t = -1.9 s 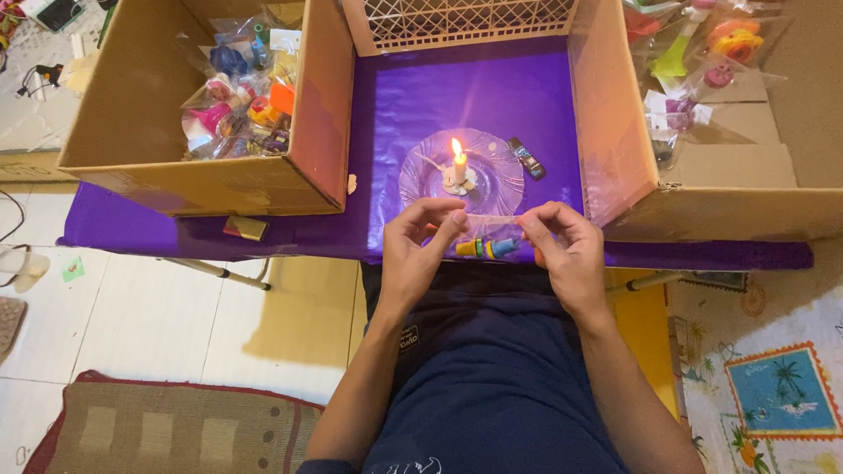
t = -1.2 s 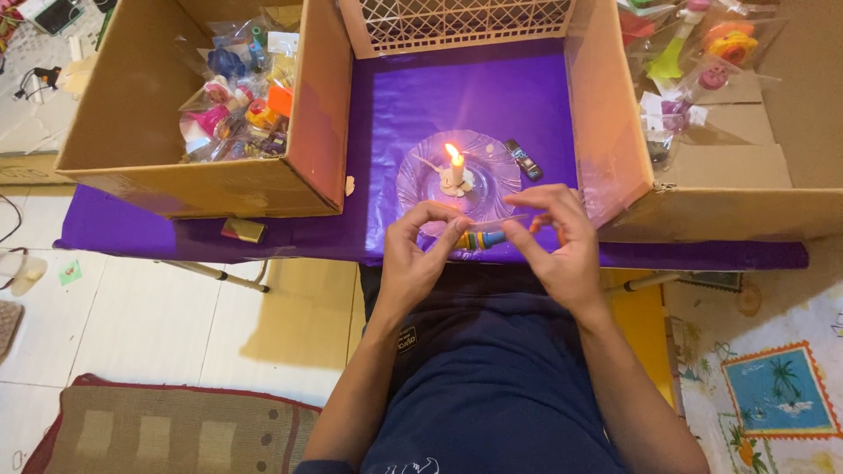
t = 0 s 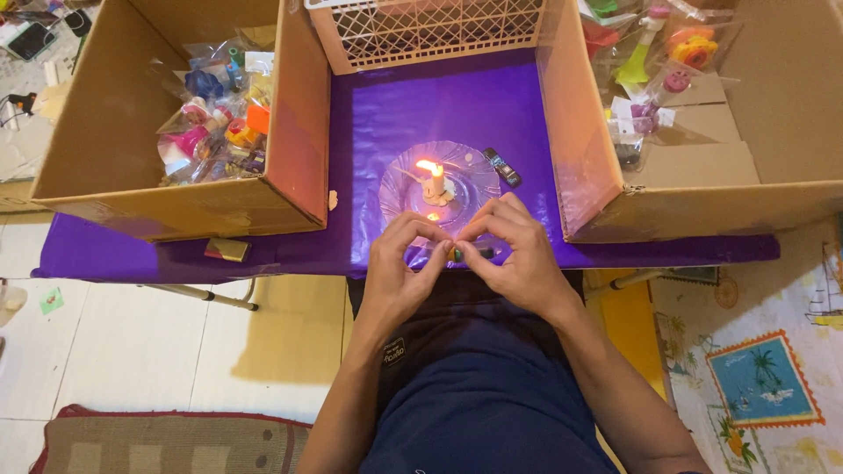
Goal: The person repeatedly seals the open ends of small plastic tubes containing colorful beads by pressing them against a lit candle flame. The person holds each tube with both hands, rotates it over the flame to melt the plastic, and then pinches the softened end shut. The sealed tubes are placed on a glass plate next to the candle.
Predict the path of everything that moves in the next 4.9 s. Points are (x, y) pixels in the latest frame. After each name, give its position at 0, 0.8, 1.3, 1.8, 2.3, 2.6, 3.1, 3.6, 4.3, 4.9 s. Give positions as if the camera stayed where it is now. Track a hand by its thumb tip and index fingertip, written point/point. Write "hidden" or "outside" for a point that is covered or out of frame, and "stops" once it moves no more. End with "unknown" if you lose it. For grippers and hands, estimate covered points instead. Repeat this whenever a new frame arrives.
small clear plastic bag with colorful toy: (457, 253) (453, 249) (449, 245) (455, 240) (461, 236) (457, 234) (458, 230) (451, 209) stops
left hand: (453, 243)/(449, 242) (447, 239)/(443, 234) (438, 224)/(438, 226) (441, 219)/(441, 216) (440, 216)/(439, 212) (437, 212)/(436, 209) (437, 208)/(434, 204) (432, 184)/(429, 184) (427, 177)/(428, 177) (438, 177)/(434, 176)
right hand: (457, 245)/(459, 244) (454, 239)/(456, 240) (450, 231)/(448, 229) (456, 221)/(453, 220) (456, 214)/(454, 218) (456, 216)/(454, 218) (454, 208)/(454, 211) (454, 182)/(457, 188) (454, 177)/(456, 180) (459, 175)/(466, 184)

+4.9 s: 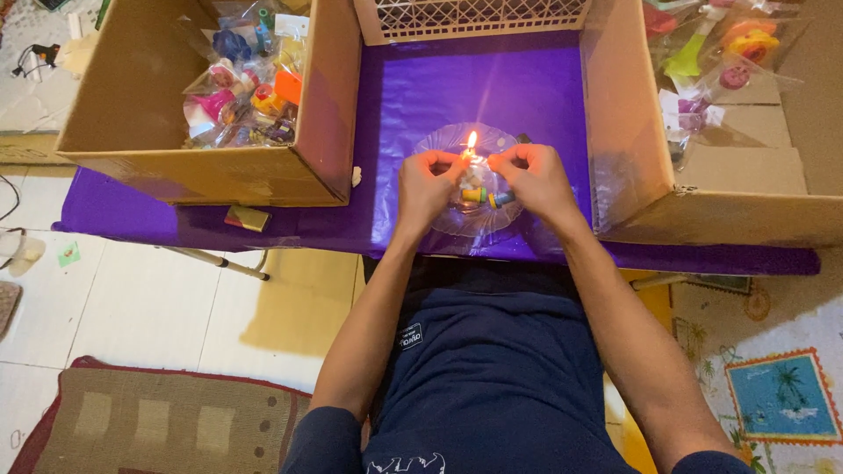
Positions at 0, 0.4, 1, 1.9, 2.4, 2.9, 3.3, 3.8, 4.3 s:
small clear plastic bag with colorful toy: (479, 192) (477, 191) (483, 207) (476, 208) (477, 210) (474, 210) (475, 207) (476, 203) (472, 194)
left hand: (467, 162)/(462, 160) (459, 161)/(456, 160) (463, 180)/(460, 179) (462, 194)/(460, 189) (476, 201)/(471, 197) (477, 201)/(472, 198) (474, 203)/(469, 195) (473, 197)/(472, 194) (458, 185)/(459, 182)
right hand: (488, 162)/(494, 171) (482, 160)/(485, 170) (493, 178)/(492, 178) (496, 191)/(494, 185) (488, 199)/(486, 192) (483, 200)/(482, 191) (494, 191)/(495, 185) (492, 188)/(494, 185) (489, 168)/(490, 172)

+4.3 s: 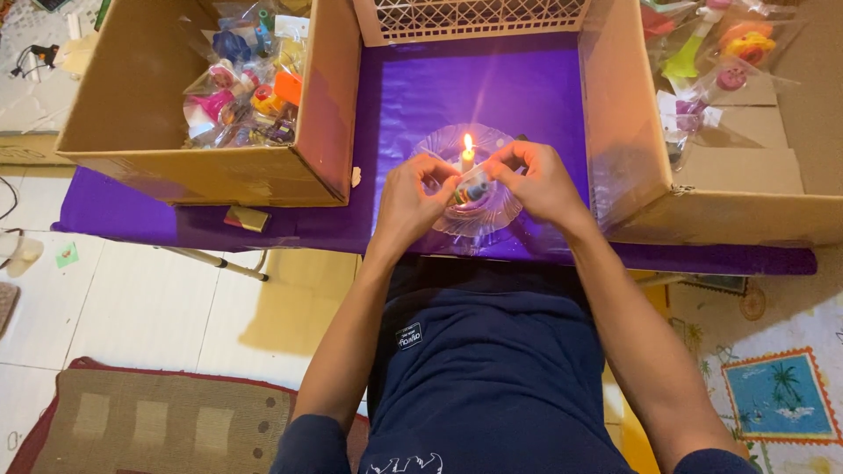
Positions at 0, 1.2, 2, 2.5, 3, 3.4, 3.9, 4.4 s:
small clear plastic bag with colorful toy: (472, 191) (460, 190) (465, 184) (469, 183) (477, 184) (487, 215) (486, 226) (488, 236)
left hand: (457, 182)/(459, 180) (438, 178)/(435, 177) (445, 167)/(439, 168) (452, 163)/(447, 164) (462, 166)/(456, 166) (467, 201)/(466, 186) (478, 215)/(476, 206) (493, 217)/(495, 204)
right hand: (488, 165)/(489, 169) (480, 154)/(479, 156) (487, 148)/(486, 153) (495, 146)/(496, 152) (507, 152)/(507, 160) (516, 182)/(516, 187) (506, 196)/(507, 200) (495, 205)/(496, 208)

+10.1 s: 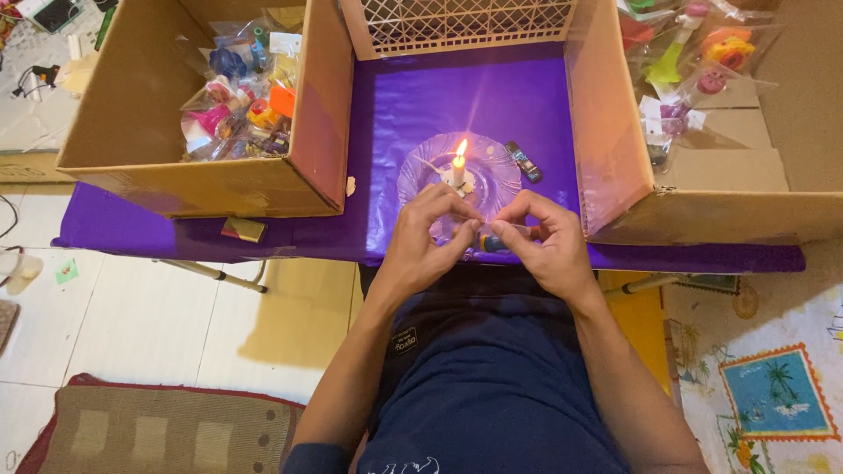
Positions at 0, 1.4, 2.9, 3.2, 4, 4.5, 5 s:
small clear plastic bag with colorful toy: (486, 241) (454, 199) (457, 187) (460, 186) (471, 188) (480, 216) (472, 230)
left hand: (478, 225)/(481, 219) (427, 178)/(426, 180) (424, 170)/(426, 172) (429, 169)/(430, 171) (443, 169)/(444, 171) (456, 199)/(454, 198) (458, 207)/(456, 207)
right hand: (492, 223)/(492, 222) (473, 175)/(475, 176) (484, 163)/(482, 165) (483, 159)/(484, 165) (498, 167)/(499, 173) (506, 187)/(509, 176) (485, 210)/(484, 200)

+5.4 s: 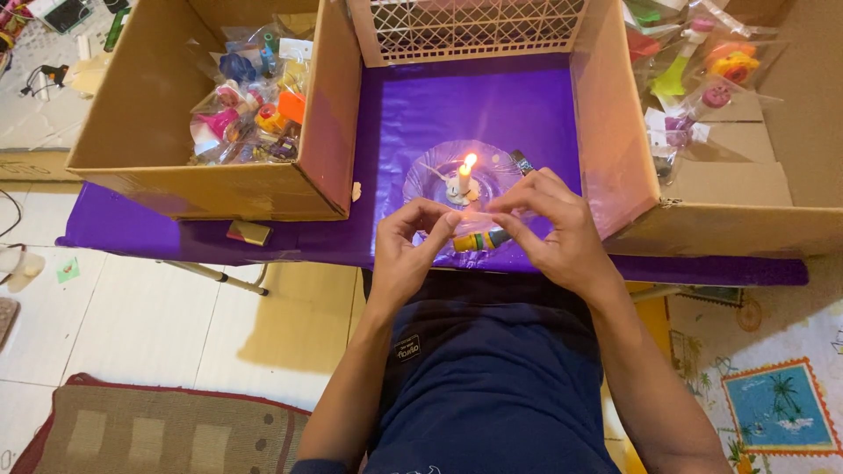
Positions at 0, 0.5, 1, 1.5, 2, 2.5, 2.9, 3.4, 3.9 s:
left hand: (461, 216)/(461, 216) (461, 219)/(459, 221) (460, 217)/(459, 219) (469, 223)/(470, 222) (478, 232)/(473, 220) (470, 231)/(468, 234) (474, 232)/(472, 233) (481, 234)/(479, 232) (482, 233)/(483, 232)
right hand: (489, 214)/(485, 208) (495, 215)/(491, 214) (488, 220)/(485, 220) (479, 227)/(478, 204) (486, 222)/(482, 219) (485, 229)/(482, 217) stops

